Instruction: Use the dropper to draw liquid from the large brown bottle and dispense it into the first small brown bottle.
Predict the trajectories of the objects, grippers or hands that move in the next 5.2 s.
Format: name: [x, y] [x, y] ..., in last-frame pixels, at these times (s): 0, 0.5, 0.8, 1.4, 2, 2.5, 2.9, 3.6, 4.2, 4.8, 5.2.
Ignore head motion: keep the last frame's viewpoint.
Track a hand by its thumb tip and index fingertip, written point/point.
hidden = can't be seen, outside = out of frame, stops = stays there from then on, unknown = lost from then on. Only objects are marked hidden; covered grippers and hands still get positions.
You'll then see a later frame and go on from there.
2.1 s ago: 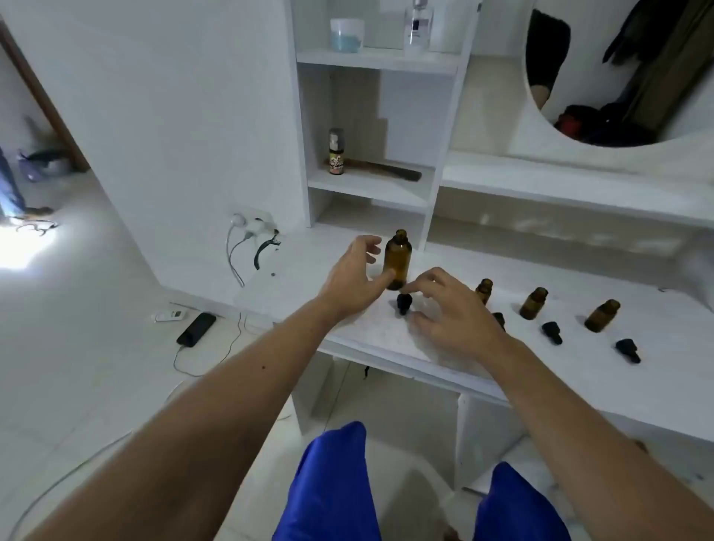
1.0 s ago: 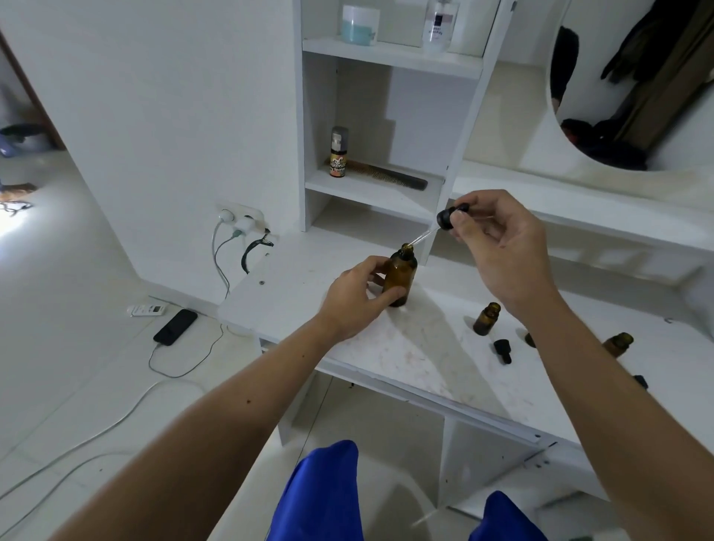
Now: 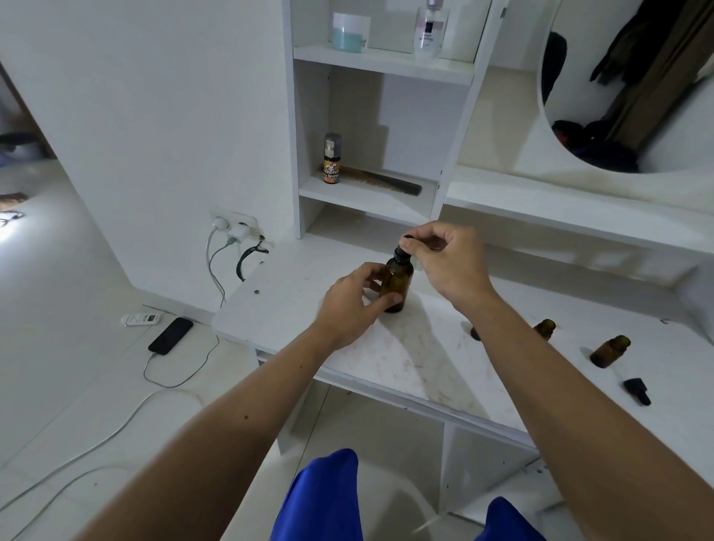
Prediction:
large glass dropper with black bulb: [403, 252] [417, 233] [459, 206] [542, 265] [533, 267] [523, 278] [520, 284] [524, 249] [444, 209] [413, 241] [413, 246]
left hand: [398, 294]/[385, 269] [404, 297]/[390, 272] [405, 313]/[373, 274] [494, 336]/[477, 300] [485, 328]/[482, 311] [485, 328]/[484, 312] [485, 328]/[484, 312] [472, 328]/[462, 305] [412, 298]/[379, 262] [403, 291]/[389, 271] [405, 292]/[390, 271]
right hand: [405, 240]/[404, 240] [421, 219]/[421, 212] [472, 190]/[473, 180] [554, 255]/[554, 243] [544, 257]/[542, 247] [530, 268]/[531, 262] [528, 274]/[525, 269] [538, 237]/[538, 228] [455, 198]/[455, 190] [415, 227]/[414, 224] [418, 231]/[416, 229]

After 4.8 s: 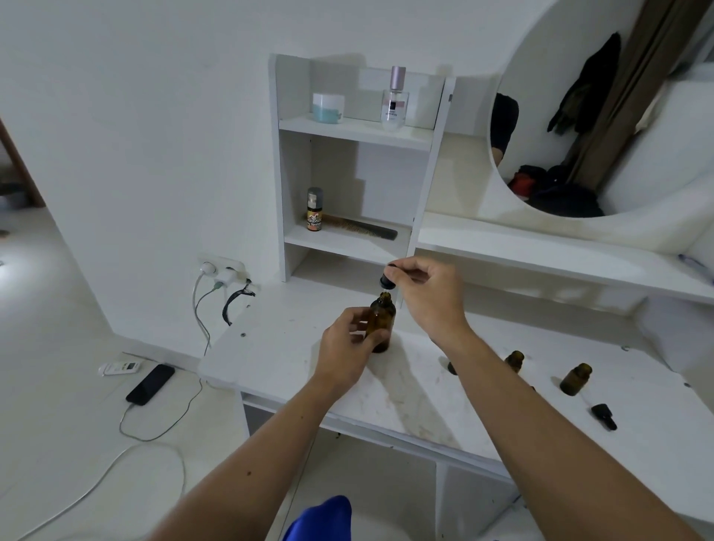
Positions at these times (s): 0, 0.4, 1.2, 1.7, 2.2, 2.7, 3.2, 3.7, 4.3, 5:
large glass dropper with black bulb: [388, 282] [389, 286] [438, 253] [500, 298] [487, 318] [481, 327] [495, 307] [440, 273] [403, 265] [388, 287]
left hand: [383, 329]/[369, 310] [384, 329]/[370, 310] [382, 343]/[361, 322] [460, 367]/[446, 340] [461, 362]/[454, 347] [464, 363]/[456, 347] [461, 367]/[445, 339] [406, 355]/[394, 345] [391, 334]/[369, 310] [390, 333]/[370, 310]
right hand: [390, 269]/[389, 267] [393, 273]/[391, 271] [447, 240]/[448, 232] [509, 285]/[510, 277] [495, 307]/[493, 305] [488, 314]/[485, 316] [502, 295]/[503, 290] [451, 263]/[452, 256] [411, 256]/[412, 250] [393, 274]/[391, 274]

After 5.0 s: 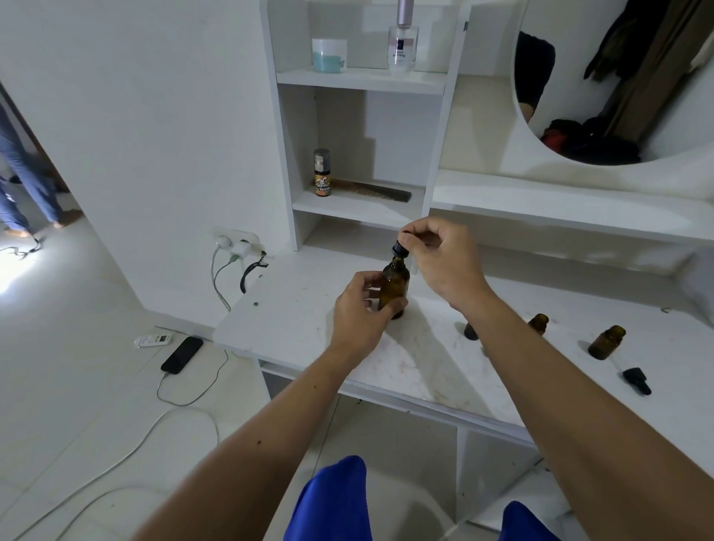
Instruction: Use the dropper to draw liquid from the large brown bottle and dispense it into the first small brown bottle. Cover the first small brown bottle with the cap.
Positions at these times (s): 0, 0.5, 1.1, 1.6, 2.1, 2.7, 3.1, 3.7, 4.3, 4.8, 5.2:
large glass dropper with black bulb: [399, 250] [424, 217] [521, 264] [507, 278] [502, 279] [515, 265] [478, 232] [418, 218] [398, 258] stops
left hand: [403, 298]/[382, 276] [406, 306]/[374, 276] [479, 336]/[455, 302] [483, 328]/[475, 309] [482, 329]/[475, 311] [479, 328]/[466, 301] [437, 325]/[423, 302] [399, 303]/[377, 280] [395, 300]/[377, 280] [408, 311]/[384, 291] [454, 330]/[444, 308]
right hand: [405, 236]/[402, 237] [435, 203]/[434, 196] [539, 253]/[537, 245] [523, 269]/[521, 264] [518, 269]/[511, 267] [530, 255]/[529, 248] [498, 220]/[499, 212] [429, 206]/[431, 197] [403, 247]/[404, 240] [462, 282]/[464, 273] [488, 348]/[500, 334]

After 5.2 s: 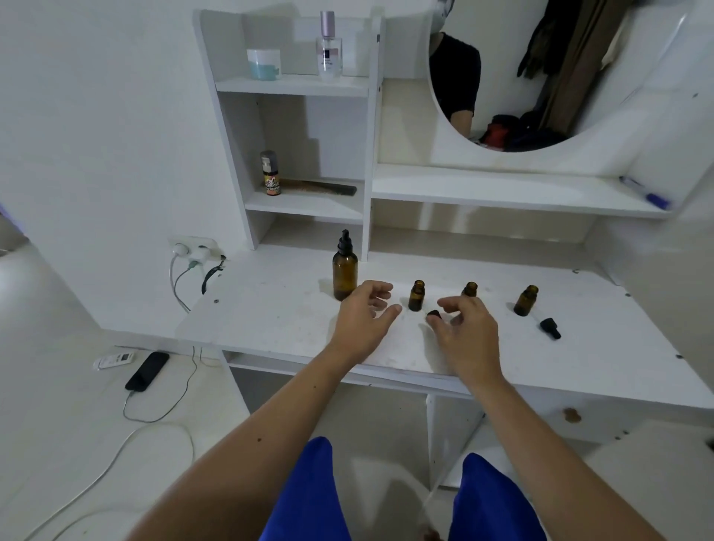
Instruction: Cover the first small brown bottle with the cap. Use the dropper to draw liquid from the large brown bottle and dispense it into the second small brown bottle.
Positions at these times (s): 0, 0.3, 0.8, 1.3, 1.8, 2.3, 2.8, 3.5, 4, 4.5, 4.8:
small black dropper cap: [434, 316] [441, 316] [452, 286] [425, 273] [420, 281] [420, 283] [418, 282] [417, 282] hidden hidden hidden
left hand: [398, 303]/[389, 286] [421, 299]/[408, 276] [423, 299]/[417, 286] [419, 298]/[416, 287] [419, 299]/[415, 288] [418, 299]/[414, 288] [418, 300]/[413, 286] [422, 300]/[412, 286] [386, 295]/[368, 280] [355, 283]/[335, 266] [354, 284]/[336, 269]
right hand: [429, 316]/[438, 303] [441, 317]/[443, 313] [457, 288]/[449, 280] [428, 272]/[421, 265] [415, 281]/[421, 272] [417, 285]/[420, 280] [419, 284]/[420, 274] [420, 286]/[424, 278] [385, 254]/[392, 241] [346, 236]/[346, 231] [346, 234]/[346, 236]

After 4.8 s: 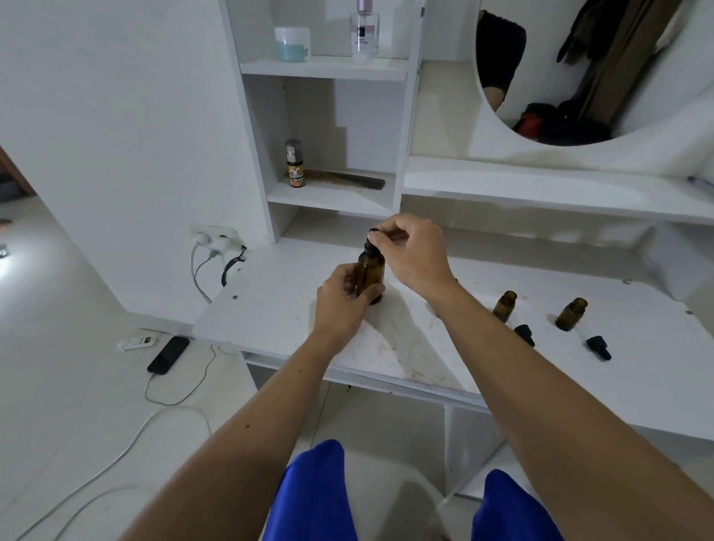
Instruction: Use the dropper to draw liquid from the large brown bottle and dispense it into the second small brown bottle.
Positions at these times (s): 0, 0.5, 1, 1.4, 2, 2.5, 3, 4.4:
large glass dropper with black bulb: [373, 244] [373, 228] [437, 202] [540, 246] [553, 252] [546, 248] [547, 250] [518, 222]
left hand: [380, 286]/[361, 269] [382, 285]/[363, 269] [398, 301]/[356, 277] [484, 331]/[452, 301] [514, 312]/[498, 290] [508, 312]/[499, 295] [505, 311]/[498, 296] [509, 337]/[488, 309]
right hand: [374, 233]/[375, 236] [378, 217]/[377, 216] [451, 190]/[451, 183] [560, 240]/[558, 233] [575, 245]/[571, 239] [566, 241]/[564, 236] [569, 245]/[564, 238] [534, 212]/[534, 202]

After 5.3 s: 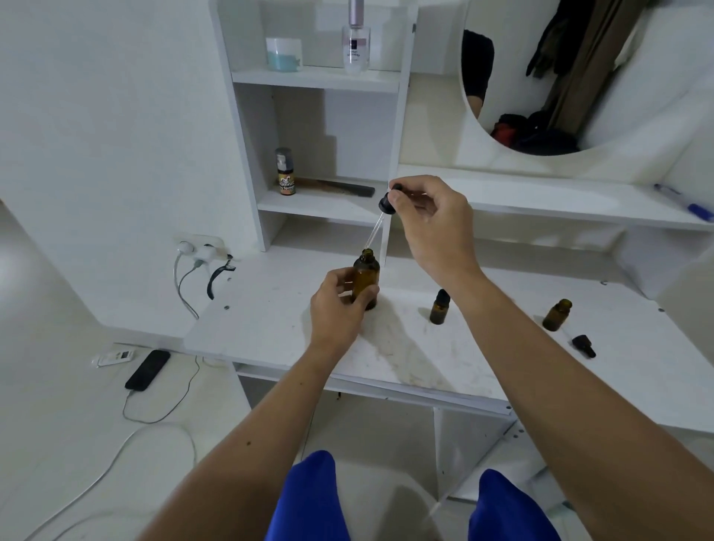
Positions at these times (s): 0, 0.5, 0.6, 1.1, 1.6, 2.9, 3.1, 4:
large glass dropper with black bulb: [387, 206] [376, 228] [371, 237] [370, 249] [391, 219] [560, 261] [549, 264] [529, 267]
left hand: [372, 285]/[352, 270] [372, 286]/[351, 270] [372, 287]/[351, 271] [368, 292]/[352, 272] [372, 294]/[356, 273] [511, 329]/[481, 297] [507, 318]/[491, 297] [499, 313]/[492, 302]
right hand: [396, 195]/[395, 188] [380, 216]/[378, 211] [373, 227]/[372, 225] [372, 239]/[371, 239] [399, 206]/[398, 205] [573, 252]/[572, 247] [563, 257]/[561, 252] [540, 259]/[535, 259]

